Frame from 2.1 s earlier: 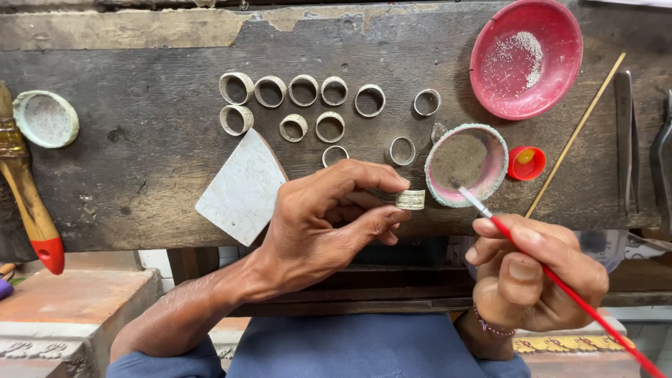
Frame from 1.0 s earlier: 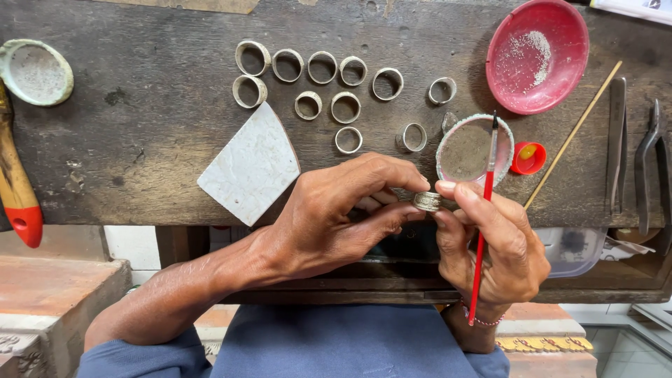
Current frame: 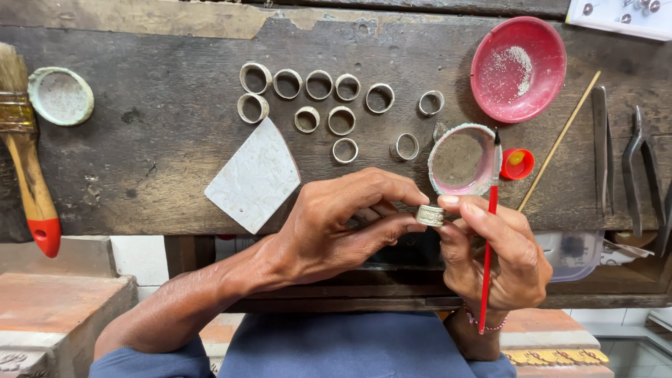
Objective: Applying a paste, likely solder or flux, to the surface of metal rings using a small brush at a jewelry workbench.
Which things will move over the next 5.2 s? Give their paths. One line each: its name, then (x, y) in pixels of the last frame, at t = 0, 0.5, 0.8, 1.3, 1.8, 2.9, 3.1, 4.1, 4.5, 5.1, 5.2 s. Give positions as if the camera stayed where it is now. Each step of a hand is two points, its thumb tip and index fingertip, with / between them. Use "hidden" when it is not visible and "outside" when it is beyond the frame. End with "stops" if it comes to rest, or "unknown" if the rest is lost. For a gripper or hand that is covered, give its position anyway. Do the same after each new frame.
wide patterned silver ring: (430, 215) (421, 196) (420, 187) (417, 179) (417, 178) (410, 184) (410, 183) stops
thin red-handled paintbrush: (489, 231) (514, 237) (585, 247) (558, 212) (550, 210) (541, 253) (532, 255) (531, 254) (533, 253) (552, 225) (550, 223)
left hand: (417, 229)/(422, 202) (405, 205)/(407, 190) (405, 198)/(408, 180) (403, 189)/(404, 168) (402, 187)/(404, 169) (397, 192)/(397, 177) (396, 191)/(396, 177) (391, 187)/(399, 178) stops
right hand: (449, 228)/(473, 214) (492, 222)/(511, 206) (560, 232)/(546, 194) (526, 189)/(525, 189) (520, 187)/(519, 184) (515, 234)/(522, 228) (504, 235)/(509, 229) (501, 233)/(505, 225) (501, 230)/(505, 227) (514, 198)/(517, 192) (512, 195)/(514, 189)

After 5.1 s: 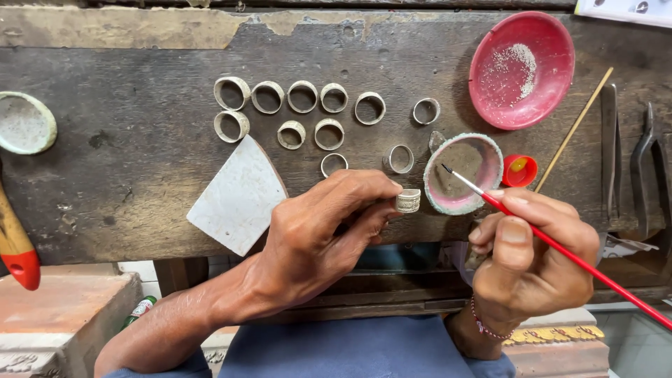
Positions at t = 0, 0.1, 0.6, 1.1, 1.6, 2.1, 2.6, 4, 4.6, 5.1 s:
thin red-handled paintbrush: (556, 245) (554, 242) (549, 241) (552, 259) (536, 283) (532, 282) (530, 282) (545, 241) (550, 274) (529, 287)
right hand: (515, 215)/(519, 207) (513, 212)/(515, 203) (507, 209)/(505, 199) (523, 240)/(523, 228) (502, 253)/(505, 250) (498, 254)/(499, 250) (499, 255)/(497, 250) (508, 211)/(511, 202) (517, 250)/(520, 239) (497, 257)/(498, 252)

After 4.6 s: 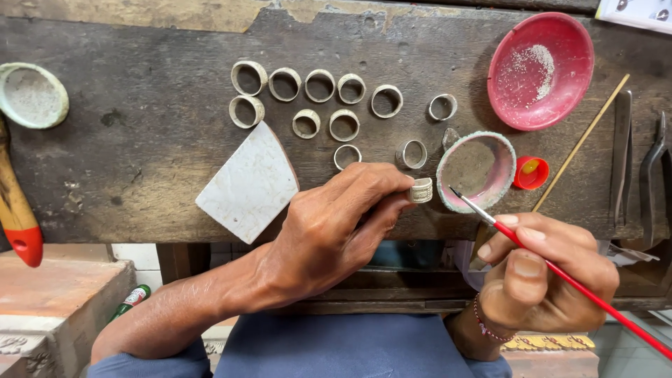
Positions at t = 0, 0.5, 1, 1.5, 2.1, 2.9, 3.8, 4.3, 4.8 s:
thin red-handled paintbrush: (562, 274) (541, 287) (537, 283) (538, 283) (539, 285) (573, 250) (564, 256) (573, 263) (552, 289)
right hand: (529, 249)/(533, 239) (510, 255)/(510, 250) (506, 253)/(509, 249) (509, 254)/(509, 250) (508, 255)/(508, 248) (534, 217)/(536, 212) (518, 217)/(519, 206) (529, 236)/(532, 227) (514, 256)/(514, 252)

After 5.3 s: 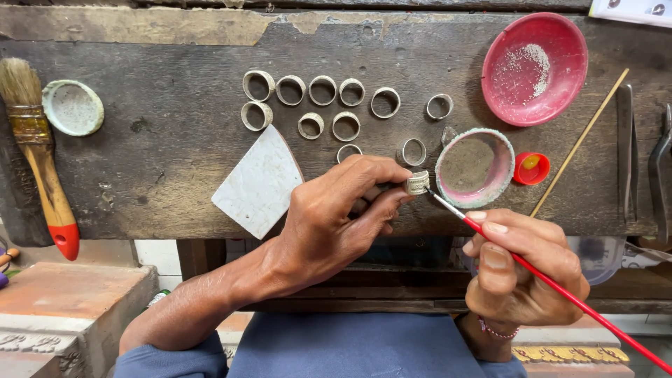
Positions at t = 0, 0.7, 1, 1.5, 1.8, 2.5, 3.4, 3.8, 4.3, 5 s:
thin red-handled paintbrush: (543, 277) (543, 278) (541, 280) (541, 281) (587, 264) (577, 243) (556, 263) (545, 269) (544, 267) (541, 274)
right hand: (499, 240)/(498, 237) (503, 241)/(505, 241) (500, 243)/(501, 239) (504, 243)/(503, 241) (533, 215)/(532, 206) (527, 202)/(525, 192) (526, 243)/(529, 231) (507, 243)/(510, 232) (506, 240)/(508, 232) (506, 243)/(508, 239)

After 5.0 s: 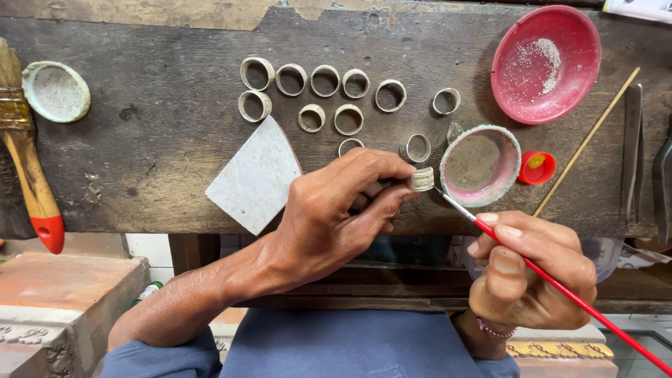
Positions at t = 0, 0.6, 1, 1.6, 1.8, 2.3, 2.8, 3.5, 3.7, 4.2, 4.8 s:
thin red-handled paintbrush: (547, 277) (545, 277) (545, 277) (544, 277) (545, 278) (547, 276) (578, 243) (574, 236) (570, 233) (574, 233) (562, 267)
right hand: (511, 244)/(513, 240) (509, 249)/(512, 240) (508, 246)/(511, 242) (507, 244)/(509, 242) (510, 247)/(512, 241) (511, 241)/(509, 240) (533, 209)/(532, 201) (537, 205)/(534, 198) (532, 202)/(530, 196) (547, 212)/(540, 204) (528, 246)/(531, 237)

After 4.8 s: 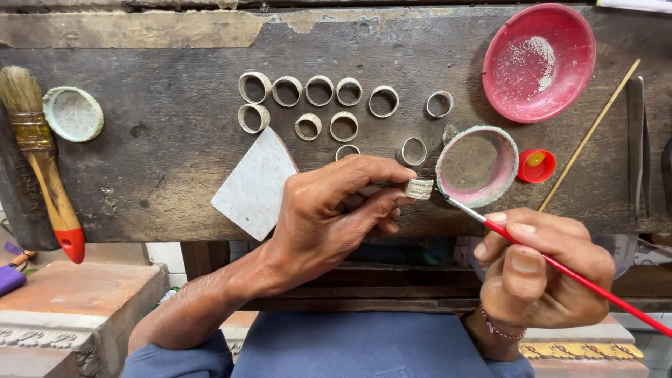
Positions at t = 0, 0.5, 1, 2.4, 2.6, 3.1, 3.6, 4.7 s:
thin red-handled paintbrush: (559, 267) (550, 261) (550, 261) (565, 228) (564, 227) (566, 258) (552, 274) (549, 275)
right hand: (523, 247)/(528, 236) (516, 239)/(515, 230) (517, 240)/(518, 232) (526, 200)/(524, 191) (522, 198)/(522, 190) (539, 238)/(538, 230) (517, 248)/(517, 244) (514, 249)/(515, 242)

